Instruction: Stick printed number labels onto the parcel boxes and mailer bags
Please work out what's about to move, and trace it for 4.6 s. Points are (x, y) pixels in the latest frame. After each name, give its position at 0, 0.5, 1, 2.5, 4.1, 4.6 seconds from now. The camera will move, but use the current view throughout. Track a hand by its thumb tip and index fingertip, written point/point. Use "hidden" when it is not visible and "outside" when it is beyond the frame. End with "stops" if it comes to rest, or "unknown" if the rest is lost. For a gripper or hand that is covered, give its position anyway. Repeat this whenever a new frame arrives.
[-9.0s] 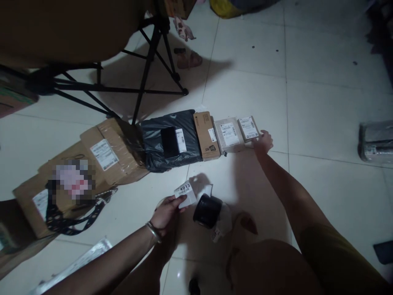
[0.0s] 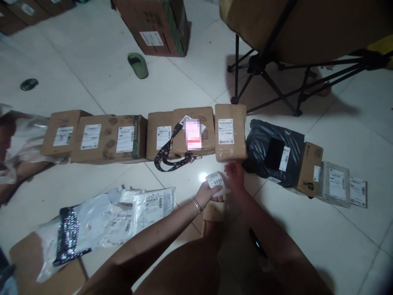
strip of printed number labels: (216, 183) (216, 184) (207, 184) (188, 171) hidden hidden
left hand: (224, 185)/(221, 187) (215, 179)/(218, 185) (207, 177)/(211, 181) (187, 172)/(190, 180) (171, 180)/(176, 184) (160, 163)/(165, 164)
right hand: (226, 167)/(229, 167) (220, 188)/(219, 182) (212, 190)/(212, 192) (193, 161)/(195, 164) (157, 171)/(158, 167) (165, 167)/(165, 163)

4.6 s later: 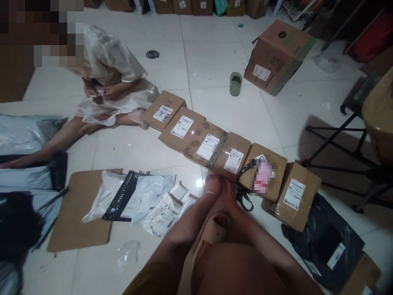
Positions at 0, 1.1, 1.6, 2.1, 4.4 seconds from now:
strip of printed number labels: hidden (203, 195) (188, 170) (204, 177) (173, 156)
right hand: (225, 187)/(224, 181) (210, 199)/(209, 201) (192, 176)/(195, 169) (208, 184)/(211, 172) (173, 164)/(177, 154)

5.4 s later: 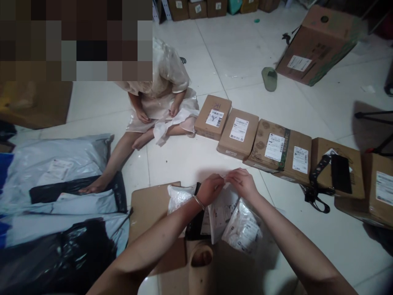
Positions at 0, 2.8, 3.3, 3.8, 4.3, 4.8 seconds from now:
left hand: (223, 184)/(227, 187) outside outside/(294, 290) outside/(281, 291) outside outside/(266, 284)

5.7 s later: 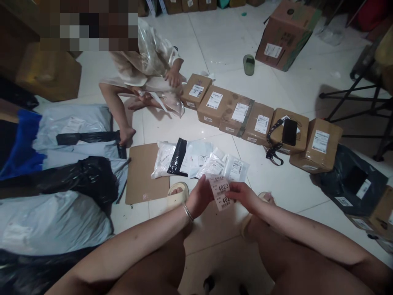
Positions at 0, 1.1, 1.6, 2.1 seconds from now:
strip of printed number labels: (220, 192) (210, 190) (185, 175) (188, 177)
small white number label: hidden hidden (222, 188) (223, 178)
left hand: (209, 175)/(220, 179) (210, 186)/(212, 188) (183, 175)/(187, 177) (191, 177)/(194, 181)
right hand: (223, 196)/(223, 194) (226, 205)/(230, 203) (224, 196)/(224, 190) (223, 182)/(223, 177)

